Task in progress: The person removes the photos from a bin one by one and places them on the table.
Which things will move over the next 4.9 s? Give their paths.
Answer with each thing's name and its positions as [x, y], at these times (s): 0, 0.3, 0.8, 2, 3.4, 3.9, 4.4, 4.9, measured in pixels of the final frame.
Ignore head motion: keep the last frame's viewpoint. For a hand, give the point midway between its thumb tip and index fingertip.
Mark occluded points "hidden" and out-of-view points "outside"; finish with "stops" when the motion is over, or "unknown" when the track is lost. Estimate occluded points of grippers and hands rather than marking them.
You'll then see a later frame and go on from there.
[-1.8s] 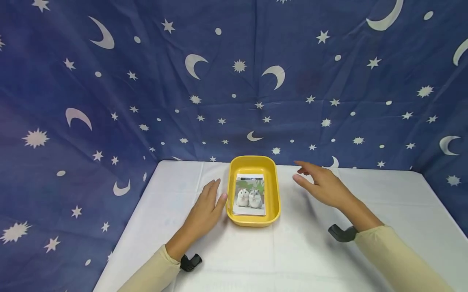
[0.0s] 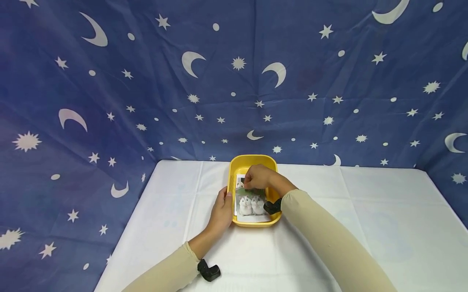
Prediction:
photo of two hamsters: [252, 204] [252, 207] [251, 207] [272, 183] [296, 186] stops
right hand: [244, 188] [244, 192] [244, 192] [281, 169] [303, 171] [305, 168] [298, 163] [262, 156]

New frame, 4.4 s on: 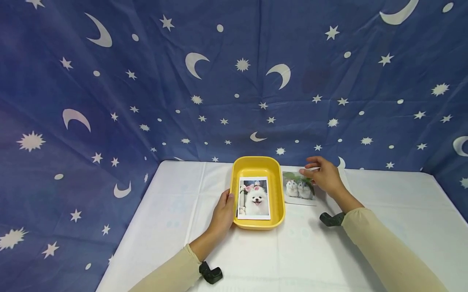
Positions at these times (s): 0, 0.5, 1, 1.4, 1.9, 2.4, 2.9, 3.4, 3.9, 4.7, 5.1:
photo of a white dog: [254, 198] [254, 198] [254, 198] [255, 205] [256, 209] [257, 206] [255, 202] [272, 187] [298, 198] [309, 222] [304, 226]
right hand: [302, 165] [265, 158] [244, 171] [243, 178] [248, 183] [251, 186] [258, 181] [283, 170] [310, 181] [317, 204] [312, 210]

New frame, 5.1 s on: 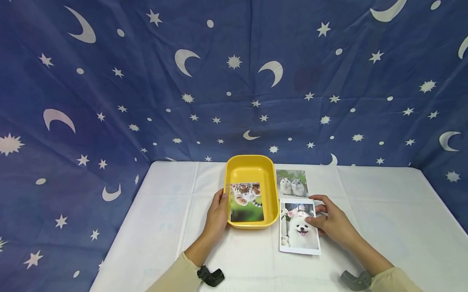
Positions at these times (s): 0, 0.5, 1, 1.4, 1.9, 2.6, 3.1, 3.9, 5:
right hand: [305, 207] [305, 211] [309, 206] [281, 184] [240, 177] [239, 189] [239, 190] [246, 186] [249, 189]

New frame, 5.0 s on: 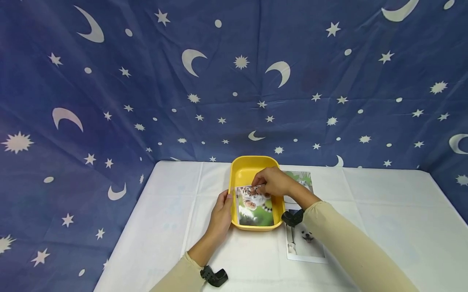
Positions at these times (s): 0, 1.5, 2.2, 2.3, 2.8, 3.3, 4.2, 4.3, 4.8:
photo of a tiger cub: [254, 206] [254, 206] [253, 207] [253, 207] [275, 190] [328, 206] [347, 240] [348, 240] [342, 241]
right hand: [254, 190] [254, 190] [254, 193] [254, 192] [284, 172] [335, 186] [348, 215] [349, 215] [354, 214]

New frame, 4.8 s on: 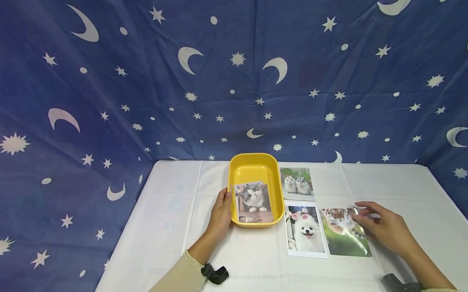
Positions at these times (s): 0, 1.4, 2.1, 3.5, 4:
right hand: [353, 210] [251, 176] [243, 186] [244, 189] [247, 184]

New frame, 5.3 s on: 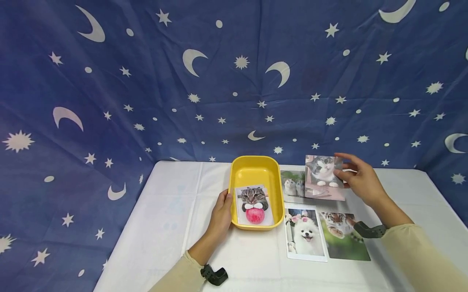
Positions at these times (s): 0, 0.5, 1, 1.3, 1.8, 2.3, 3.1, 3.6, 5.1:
photo of a gray and white cat: [325, 178] [334, 186] [332, 190] [331, 191] [330, 189] [330, 189] [330, 189] [330, 189] hidden
photo of a tabby cat with a pink ball: [254, 205] [254, 205] [254, 205] [254, 205] [254, 205] [254, 205] [254, 206] [253, 205] [332, 189]
right hand: [333, 162] [342, 170] [338, 176] [342, 177] [305, 161] [248, 178] [243, 193] [245, 193] [342, 179]

